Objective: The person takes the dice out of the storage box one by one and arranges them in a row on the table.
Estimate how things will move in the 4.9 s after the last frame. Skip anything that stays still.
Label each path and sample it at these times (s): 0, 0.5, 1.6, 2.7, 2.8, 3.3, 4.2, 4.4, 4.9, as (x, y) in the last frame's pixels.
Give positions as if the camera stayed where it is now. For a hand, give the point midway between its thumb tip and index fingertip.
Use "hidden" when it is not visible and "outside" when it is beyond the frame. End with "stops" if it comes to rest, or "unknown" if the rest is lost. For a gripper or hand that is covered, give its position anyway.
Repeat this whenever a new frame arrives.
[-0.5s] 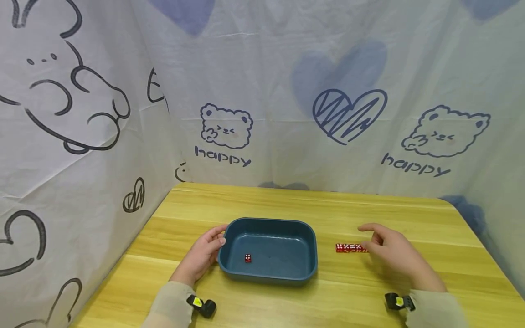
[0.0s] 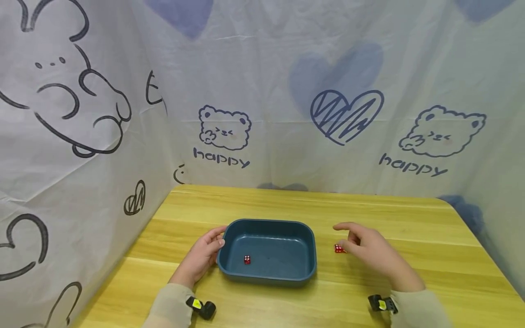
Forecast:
red die with white dots: (247, 260) (247, 260) (247, 260) (248, 262) (249, 266) (264, 255) (293, 234) (303, 234) (324, 235)
right hand: (327, 231) (299, 236) (260, 242) (245, 260) (247, 263) (261, 262) (286, 234) (295, 233) (315, 233)

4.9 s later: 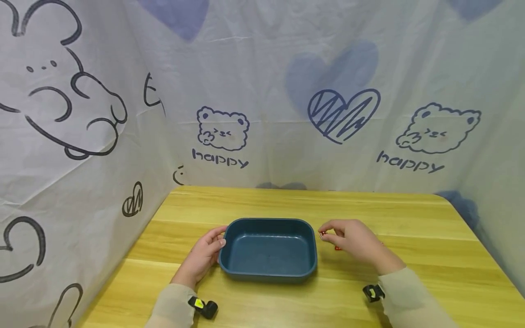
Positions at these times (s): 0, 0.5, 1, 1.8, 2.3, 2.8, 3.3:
red die with white dots: (323, 233) (344, 231) (368, 232) (388, 240) (386, 244) stops
right hand: (315, 232) (334, 229) (356, 228) (376, 239) (374, 240) (371, 242) (370, 242)

